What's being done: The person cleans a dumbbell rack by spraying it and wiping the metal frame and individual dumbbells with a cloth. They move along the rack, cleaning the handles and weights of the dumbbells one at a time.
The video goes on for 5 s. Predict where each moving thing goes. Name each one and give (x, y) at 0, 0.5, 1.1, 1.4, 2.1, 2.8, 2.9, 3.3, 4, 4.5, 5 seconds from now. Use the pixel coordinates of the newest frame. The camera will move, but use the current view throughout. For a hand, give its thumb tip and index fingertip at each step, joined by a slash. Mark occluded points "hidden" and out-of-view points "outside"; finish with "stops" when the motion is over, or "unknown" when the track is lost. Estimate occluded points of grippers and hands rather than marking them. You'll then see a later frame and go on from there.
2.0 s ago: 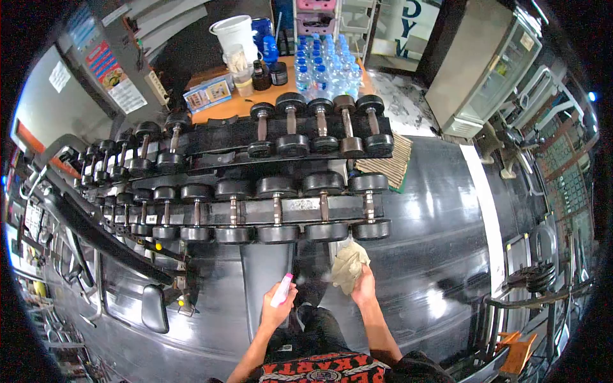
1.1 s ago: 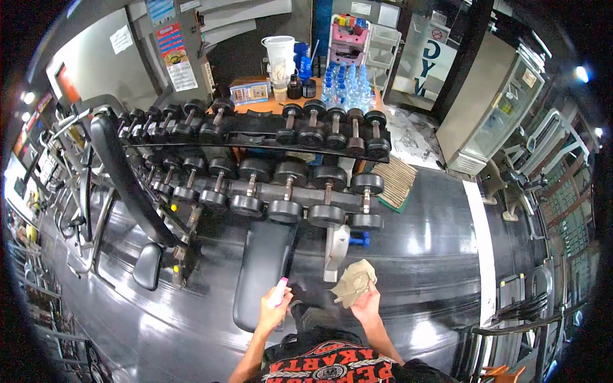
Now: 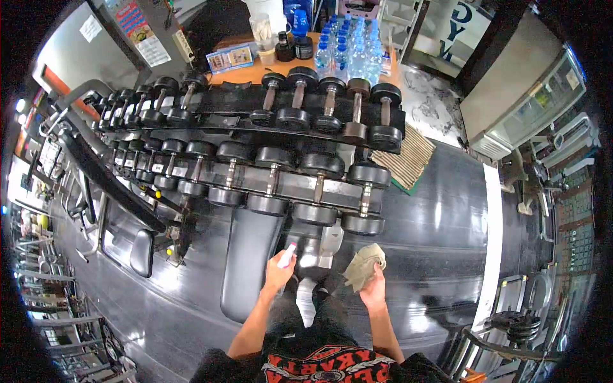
spray bottle with pink nozzle: (286, 256) (294, 227) (276, 233) (265, 246) (264, 247) (258, 248) (255, 248) (254, 249) (254, 254) (259, 251) (265, 272)
beige cleaning cloth: (364, 265) (347, 260) (310, 209) (301, 204) (333, 213) (332, 210) (342, 216) (300, 207) (341, 221) (322, 237) (330, 234)
left hand: (294, 257)/(292, 256) (298, 228)/(296, 229) (282, 234)/(282, 233) (271, 247)/(271, 244) (271, 248)/(271, 245) (267, 249)/(267, 246) (265, 249)/(264, 246) (264, 248)/(264, 247) (264, 255)/(264, 252) (271, 250)/(271, 248) (276, 271)/(275, 268)
right hand: (377, 263)/(367, 256) (357, 260)/(356, 254) (305, 220)/(301, 211) (283, 219)/(286, 216) (330, 224)/(334, 213) (333, 219)/(334, 209) (339, 218)/(343, 215) (285, 219)/(284, 216) (334, 229)/(339, 222) (326, 248)/(323, 236) (330, 234)/(328, 231)

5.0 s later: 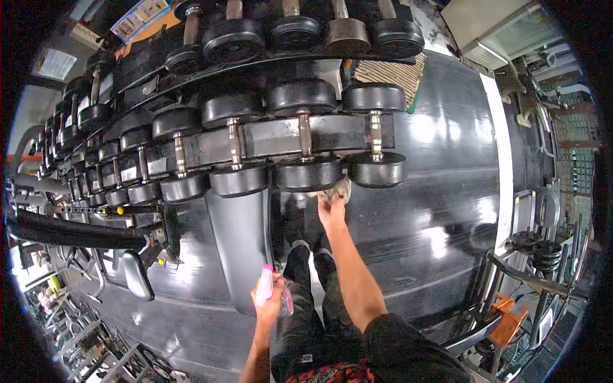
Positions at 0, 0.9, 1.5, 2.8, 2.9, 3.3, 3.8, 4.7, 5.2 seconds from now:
spray bottle with pink nozzle: (265, 286) (271, 295) (260, 301) (228, 365) (228, 358) (196, 323) (158, 259) (157, 12) outside
beige cleaning cloth: (335, 191) (301, 213) (286, 192) (405, 282) (398, 276) (385, 233) (349, 214) (327, 24) outside
left hand: (280, 280)/(277, 275) (285, 290)/(283, 286) (276, 295)/(273, 290) (248, 362)/(244, 356) (246, 355)/(243, 350) (213, 318)/(208, 310) (178, 257)/(176, 245) outside/(176, 3) outside
right hand: (335, 191)/(332, 187) (313, 212)/(309, 203) (299, 197)/(296, 191) (429, 279)/(413, 270) (424, 271)/(408, 262) (413, 230)/(387, 216) (388, 204)/(359, 186) (360, 10)/(333, 13) outside

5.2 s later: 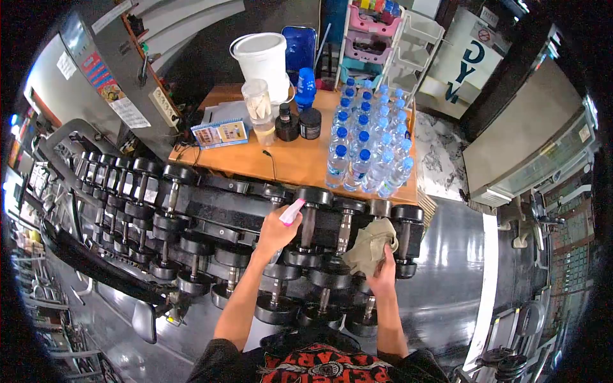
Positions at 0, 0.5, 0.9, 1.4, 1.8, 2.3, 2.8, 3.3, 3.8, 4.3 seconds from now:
spray bottle with pink nozzle: (290, 214) (297, 210) (289, 249) (297, 262) (298, 263) (298, 265) (298, 264) (297, 264) (287, 287) (269, 294)
beige cleaning cloth: (370, 246) (365, 224) (312, 189) (321, 198) (323, 172) (321, 177) (298, 184) (327, 211) (321, 229) (293, 226)
left hand: (300, 214)/(296, 211) (305, 213)/(301, 207) (300, 254)/(299, 249) (308, 265)/(306, 258) (307, 264)/(307, 255) (307, 265)/(307, 255) (307, 266)/(306, 255) (309, 266)/(308, 261) (298, 290)/(297, 284) (282, 296)/(281, 289)
right hand: (388, 244)/(375, 238) (369, 232)/(369, 224) (293, 200)/(284, 190) (329, 213)/(319, 201) (332, 174)/(335, 166) (322, 171)/(321, 170) (309, 185)/(295, 181) (335, 224)/(329, 206) (320, 213)/(326, 217) (299, 224)/(302, 218)

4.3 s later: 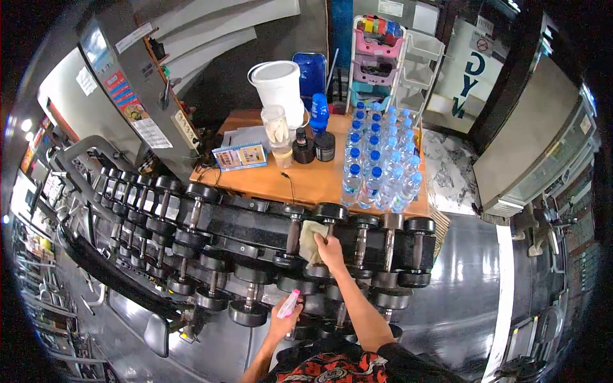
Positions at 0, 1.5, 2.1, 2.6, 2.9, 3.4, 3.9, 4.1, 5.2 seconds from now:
spray bottle with pink nozzle: (288, 304) (294, 308) (295, 312) (299, 308) (300, 307) (301, 308) (295, 309) (292, 311) (285, 320)
beige cleaning cloth: (312, 240) (340, 241) (338, 254) (302, 250) (297, 256) (334, 250) (311, 244) (295, 255) (329, 279)
left hand: (301, 306)/(300, 300) (305, 311)/(305, 306) (306, 313)/(305, 308) (311, 311)/(310, 306) (311, 309)/(311, 303) (313, 310)/(312, 306) (307, 311)/(306, 306) (304, 313)/(303, 307) (299, 322)/(299, 317)
right hand: (318, 238)/(320, 233) (350, 238)/(348, 231) (338, 237)/(331, 232) (313, 251)/(309, 245) (307, 255)/(307, 252) (342, 253)/(342, 245) (322, 244)/(319, 233) (305, 259)/(306, 252) (337, 293)/(330, 280)

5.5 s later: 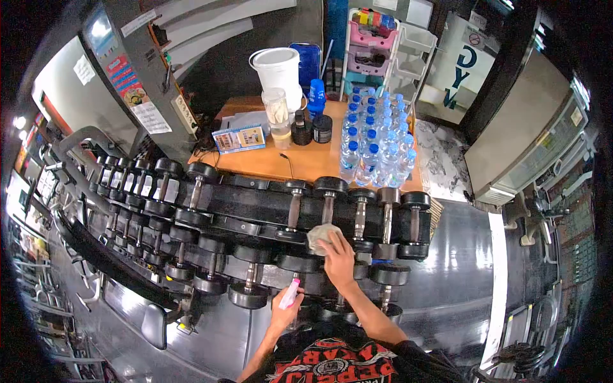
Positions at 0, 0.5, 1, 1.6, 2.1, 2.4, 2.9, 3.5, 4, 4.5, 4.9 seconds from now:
spray bottle with pink nozzle: (289, 294) (289, 298) (290, 301) (281, 305) (283, 308) (285, 308) (280, 323) (272, 345) (282, 336) (319, 292) (351, 224)
beige cleaning cloth: (323, 237) (317, 246) (330, 272) (307, 274) (297, 250) (329, 256) (327, 247) (335, 247) (335, 292) (370, 284) (387, 258)
left hand: (302, 295)/(301, 290) (302, 299)/(301, 294) (303, 303)/(301, 298) (294, 306)/(293, 301) (297, 308)/(294, 303) (299, 309)/(298, 304) (295, 325)/(294, 319) (286, 345)/(284, 339) (296, 338)/(295, 333) (332, 294)/(330, 287) (365, 226)/(358, 223)
right hand: (330, 251)/(323, 239) (318, 263)/(307, 258) (337, 269)/(332, 265) (317, 273)/(313, 269) (309, 250)/(307, 247) (338, 259)/(336, 251) (332, 261)/(324, 245) (344, 262)/(346, 244) (339, 293)/(341, 283) (375, 289)/(376, 280) (393, 263)/(392, 255)

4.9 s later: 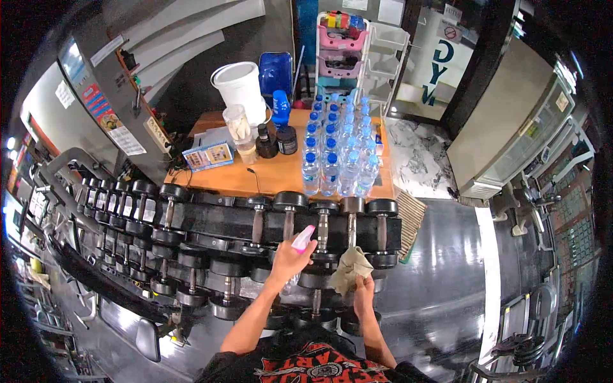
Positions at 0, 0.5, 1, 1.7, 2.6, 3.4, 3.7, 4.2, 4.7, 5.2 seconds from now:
spray bottle with pink nozzle: (302, 240) (312, 214) (313, 215) (296, 277) (295, 272) (296, 269) (295, 275) (291, 283) (289, 291) (278, 289)
beige cleaning cloth: (351, 269) (362, 259) (358, 225) (338, 190) (316, 189) (326, 202) (328, 213) (334, 231) (326, 216) (319, 220)
left hand: (315, 242)/(311, 239) (324, 214)/(318, 207) (325, 218)/(320, 219) (309, 280)/(307, 277) (307, 277)/(305, 270) (307, 272)/(307, 268) (309, 280)/(308, 272) (304, 289)/(305, 282) (300, 295)/(301, 289) (291, 293)/(291, 288)
right hand: (357, 275)/(356, 267) (369, 262)/(369, 255) (362, 232)/(365, 219) (344, 200)/(345, 188) (324, 191)/(323, 189) (333, 218)/(324, 203) (337, 227)/(334, 213) (335, 225)/(339, 226) (327, 221)/(330, 221) (330, 213)/(330, 212)

